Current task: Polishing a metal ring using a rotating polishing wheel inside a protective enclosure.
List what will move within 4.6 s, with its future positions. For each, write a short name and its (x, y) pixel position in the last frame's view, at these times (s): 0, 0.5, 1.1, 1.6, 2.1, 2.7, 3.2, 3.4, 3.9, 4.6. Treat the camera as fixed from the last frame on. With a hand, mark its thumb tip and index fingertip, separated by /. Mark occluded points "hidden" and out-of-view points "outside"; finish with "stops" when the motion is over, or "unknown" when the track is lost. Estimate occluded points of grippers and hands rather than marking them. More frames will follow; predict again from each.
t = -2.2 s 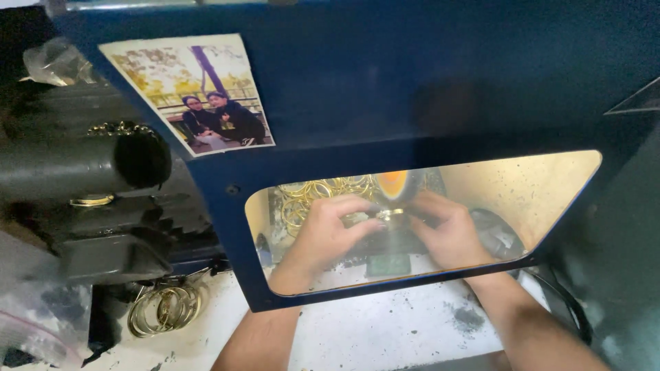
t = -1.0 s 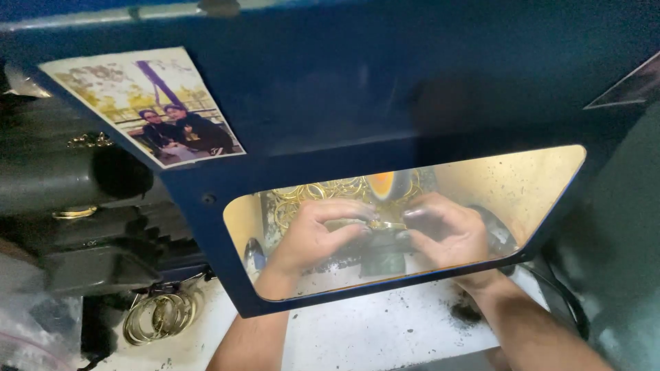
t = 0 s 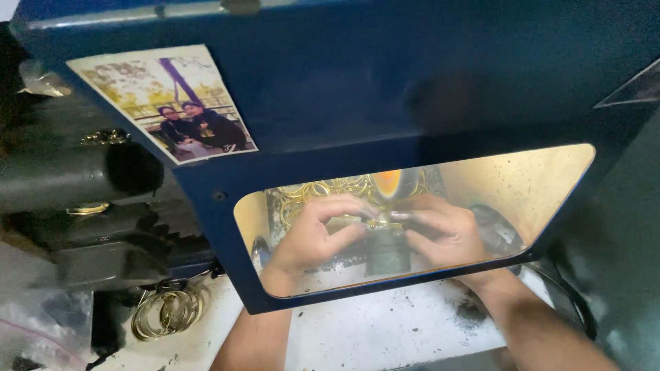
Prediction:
gold metal bangle: (382, 221) (386, 226) (385, 227) (382, 231) (383, 236) (380, 211) (378, 221) stops
left hand: (369, 224)/(378, 216) (373, 232)/(388, 222) (371, 229)/(388, 219) (370, 226)/(386, 216) (372, 228)/(389, 220) (359, 206)/(374, 196) (371, 217)/(376, 218) (374, 217)/(380, 220) (371, 219)/(377, 225) (367, 215)/(368, 207)
right hand: (399, 227)/(393, 217) (393, 230)/(391, 212) (397, 229)/(392, 216) (389, 233)/(385, 218) (397, 228)/(388, 221) (400, 224)/(393, 210) (382, 226)/(390, 214) (383, 227)/(390, 217) stops

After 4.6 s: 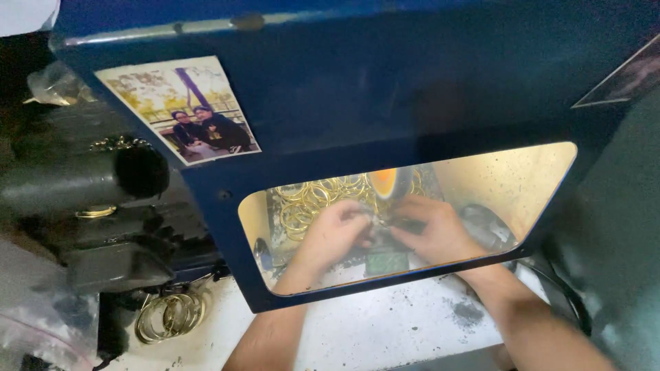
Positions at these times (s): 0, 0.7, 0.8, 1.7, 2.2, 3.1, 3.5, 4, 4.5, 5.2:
gold metal bangle: (378, 221) (379, 214) (379, 213) (380, 210) (382, 216) (361, 228) (172, 312) (182, 286) stops
left hand: (365, 216)/(366, 209) (368, 213)/(374, 209) (369, 214)/(373, 207) (367, 200)/(373, 202) (372, 215)/(374, 211) (369, 237)/(367, 227) (234, 349)/(232, 342) (342, 273)/(337, 259) (328, 219)/(325, 213) (367, 238)/(374, 214)
right hand: (386, 228)/(390, 220) (389, 224)/(382, 214) (388, 225)/(382, 213) (387, 210)/(383, 206) (383, 221)/(384, 213) (385, 215)/(386, 205) (383, 229)/(371, 218) (384, 247)/(376, 232) (388, 232)/(382, 220) (396, 227)/(383, 216)

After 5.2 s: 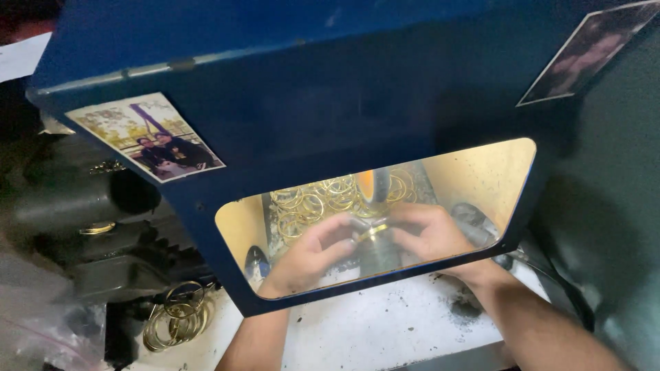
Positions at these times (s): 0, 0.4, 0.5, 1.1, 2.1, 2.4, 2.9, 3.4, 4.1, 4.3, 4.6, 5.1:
gold metal bangle: (372, 228) (373, 228) (371, 226) (371, 233) (375, 210) (374, 208) (377, 208) (380, 210) (375, 218) (372, 221) (348, 215) (340, 211)
green polishing compound block: (381, 262) (381, 262) (381, 262) (381, 262) (381, 262) (381, 262) (381, 262) (381, 262) (381, 262) (381, 262) (381, 262) (374, 217)
left hand: (358, 243)/(365, 218) (360, 237)/(366, 229) (358, 236)/(364, 228) (369, 243)/(365, 238) (357, 209)/(369, 205) (354, 203)/(368, 206) (356, 210)/(367, 211) (359, 204)/(370, 208) (358, 220)/(363, 213) (355, 225)/(359, 218) (347, 219)/(346, 211) (338, 215)/(338, 206)
right hand: (387, 231)/(374, 220) (385, 232)/(378, 222) (386, 230)/(379, 222) (383, 233)/(373, 220) (388, 212)/(379, 197) (386, 208)/(377, 199) (389, 208)/(382, 202) (392, 209)/(382, 199) (387, 221)/(381, 218) (385, 225)/(380, 222) (360, 281)/(343, 237) (374, 222)/(375, 207)

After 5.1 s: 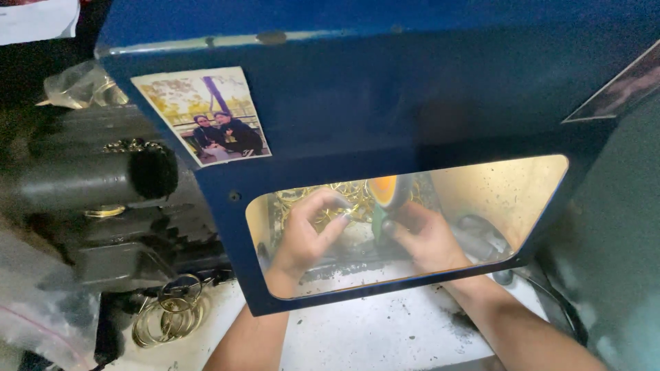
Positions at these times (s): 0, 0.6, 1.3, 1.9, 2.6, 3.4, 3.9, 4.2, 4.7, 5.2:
gold metal bangle: (351, 213) (363, 216) (385, 222) (384, 216) (390, 215) (389, 219) (383, 215) (382, 227) (392, 226) (396, 228)
green polishing compound block: (379, 222) (383, 272) stops
left hand: (348, 217)/(349, 208) (352, 220)/(358, 210) (371, 218)/(374, 208) (366, 205)/(369, 200) (375, 210)/(377, 205) (373, 226)/(374, 209) (364, 211)/(366, 205) (373, 217)/(376, 218) (383, 221)/(381, 234) (383, 225)/(381, 242)
right hand: (381, 227)/(381, 212) (377, 259)/(386, 225) (398, 224)/(385, 212) (389, 217)/(381, 218) (400, 212)/(391, 206) (401, 218)/(396, 209) (395, 214)/(386, 205) (385, 248)/(380, 230) (390, 230)/(387, 223) (392, 241)/(392, 229)

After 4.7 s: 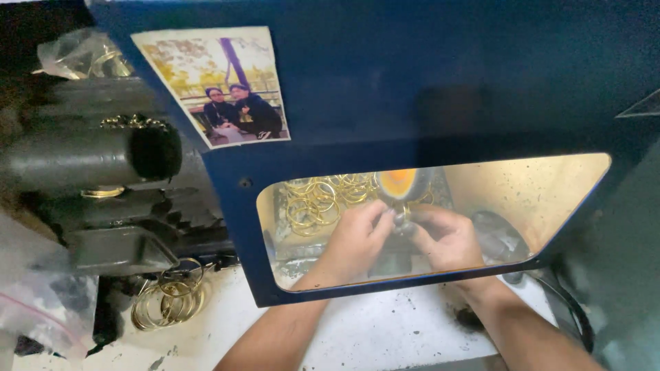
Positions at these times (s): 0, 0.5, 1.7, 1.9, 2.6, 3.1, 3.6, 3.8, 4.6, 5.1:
gold metal bangle: (402, 220) (406, 222) (401, 219) (406, 221) (397, 219) (396, 219) (393, 234) (393, 235) (401, 224) (397, 222)
left hand: (393, 214)/(390, 228) (393, 218)/(390, 236) (392, 226)/(395, 241) (396, 226)/(400, 244) (394, 228)/(400, 247) (395, 224)/(399, 240) (380, 232)/(387, 219) (374, 232)/(385, 223) (381, 205)/(376, 199) (390, 210)/(378, 207)
right hand: (400, 224)/(397, 217) (402, 236)/(402, 223) (396, 215)/(393, 217) (400, 223)/(397, 218) (394, 217)/(392, 213) (393, 213)/(394, 216) (406, 251)/(405, 254) (405, 249)/(404, 249) (403, 244)/(397, 236) (393, 244)/(386, 232)

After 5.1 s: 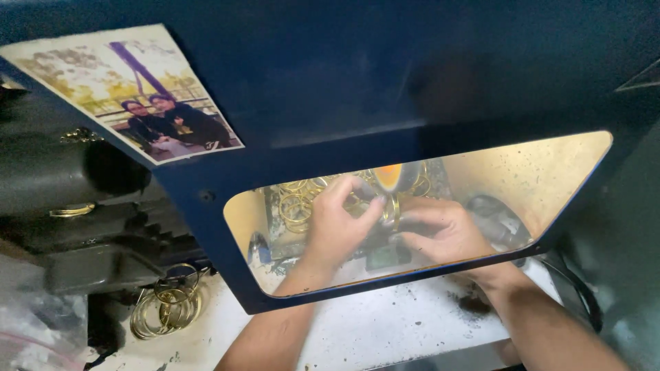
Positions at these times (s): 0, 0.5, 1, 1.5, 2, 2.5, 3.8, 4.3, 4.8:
left hand: (383, 199)/(370, 197) (387, 201)/(372, 196) (385, 198)/(368, 194) (388, 201)/(376, 197) (383, 201)/(375, 201) (386, 208)/(381, 195) (377, 218)/(382, 212) (373, 200)/(379, 194) (375, 207)/(378, 199)
right hand: (388, 234)/(379, 223) (397, 221)/(394, 213) (389, 216)/(391, 211) (393, 210)/(391, 208) (389, 204)/(390, 211) (405, 227)/(403, 224) (413, 214)/(400, 201) (405, 198)/(398, 189) (411, 205)/(403, 194)

